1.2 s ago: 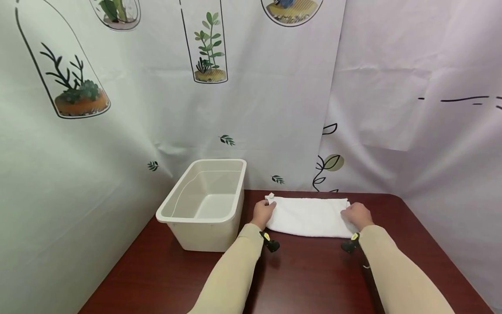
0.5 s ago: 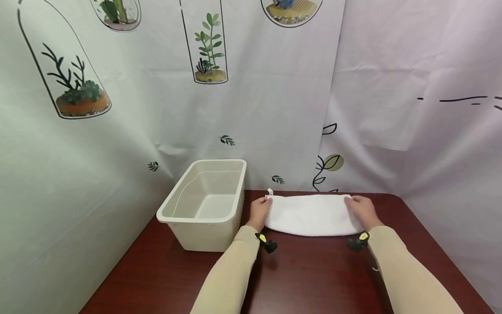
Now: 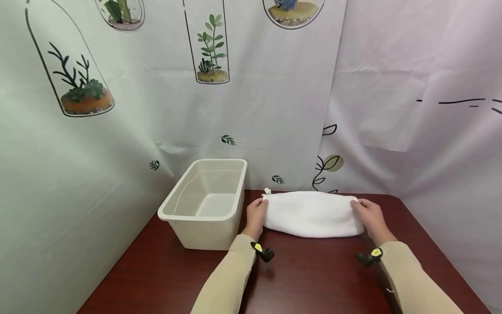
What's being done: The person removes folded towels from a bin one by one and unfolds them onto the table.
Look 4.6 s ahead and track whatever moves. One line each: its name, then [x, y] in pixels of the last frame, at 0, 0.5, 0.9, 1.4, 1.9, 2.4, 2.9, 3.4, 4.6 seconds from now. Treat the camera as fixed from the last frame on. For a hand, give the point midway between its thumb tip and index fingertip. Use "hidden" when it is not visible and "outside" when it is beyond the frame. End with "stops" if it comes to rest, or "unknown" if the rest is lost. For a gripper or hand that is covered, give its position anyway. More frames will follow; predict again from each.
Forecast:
white towel: [311, 215] [311, 220] [312, 225] [312, 227] [308, 221] [309, 223] [308, 226] [311, 240] [309, 240]
left hand: [264, 201] [262, 215] [260, 224] [260, 229] [258, 225] [256, 227] [256, 236] [252, 245] unknown
right hand: [352, 205] [357, 216] [361, 231] [363, 239] [356, 231] [358, 232] [363, 246] [375, 258] unknown

